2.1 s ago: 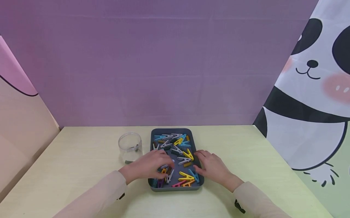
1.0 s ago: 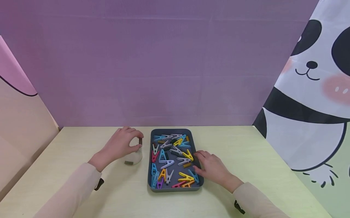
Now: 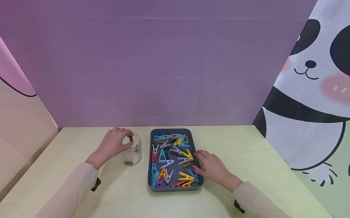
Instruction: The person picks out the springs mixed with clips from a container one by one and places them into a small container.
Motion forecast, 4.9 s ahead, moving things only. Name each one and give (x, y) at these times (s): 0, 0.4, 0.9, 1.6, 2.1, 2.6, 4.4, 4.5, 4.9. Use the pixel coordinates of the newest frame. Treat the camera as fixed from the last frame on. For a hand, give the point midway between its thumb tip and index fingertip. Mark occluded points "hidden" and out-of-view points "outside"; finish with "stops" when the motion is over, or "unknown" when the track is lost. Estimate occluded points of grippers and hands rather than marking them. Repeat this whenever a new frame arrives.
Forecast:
dark metal spring: (131, 139) (131, 140) (134, 161) stops
left hand: (141, 139) (141, 140) (140, 140) (144, 136) (157, 141) (168, 149) (177, 154) stops

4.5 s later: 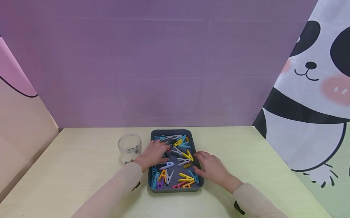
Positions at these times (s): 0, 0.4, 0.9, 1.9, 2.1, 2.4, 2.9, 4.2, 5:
dark metal spring: hidden hidden hidden (167, 152) (166, 151) (161, 147) (148, 141) (132, 140) (128, 159)
left hand: (177, 155) (177, 155) (176, 156) (176, 153) (175, 152) (170, 147) (158, 141) (144, 141) (143, 140)

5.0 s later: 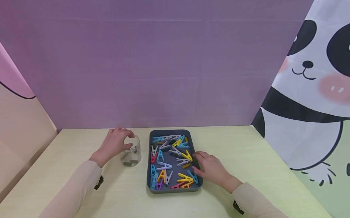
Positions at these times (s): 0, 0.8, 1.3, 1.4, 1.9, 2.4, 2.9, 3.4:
left hand: (142, 141) (152, 140) (162, 147) (164, 149) (174, 155) (179, 155) stops

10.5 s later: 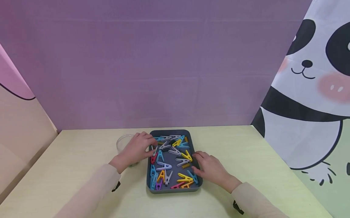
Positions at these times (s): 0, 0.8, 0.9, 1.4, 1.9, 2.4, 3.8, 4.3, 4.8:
dark metal spring: (178, 156) (178, 156) (178, 156) hidden hidden hidden (178, 157) (176, 155) (166, 151)
left hand: (164, 148) (180, 154) (181, 155) (184, 155) (186, 155) (186, 156) (185, 157) (182, 154) (175, 150)

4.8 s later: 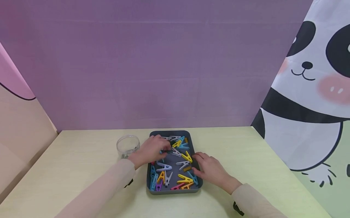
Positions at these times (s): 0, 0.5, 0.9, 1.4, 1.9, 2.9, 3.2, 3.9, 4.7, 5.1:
dark metal spring: (166, 151) (158, 145) (146, 140) (136, 139) (132, 140) (135, 155) (135, 155) hidden hidden hidden
left hand: (175, 151) (166, 145) (155, 140) (144, 139) (140, 141) (140, 143) (141, 142) (151, 141) (167, 150) (176, 157)

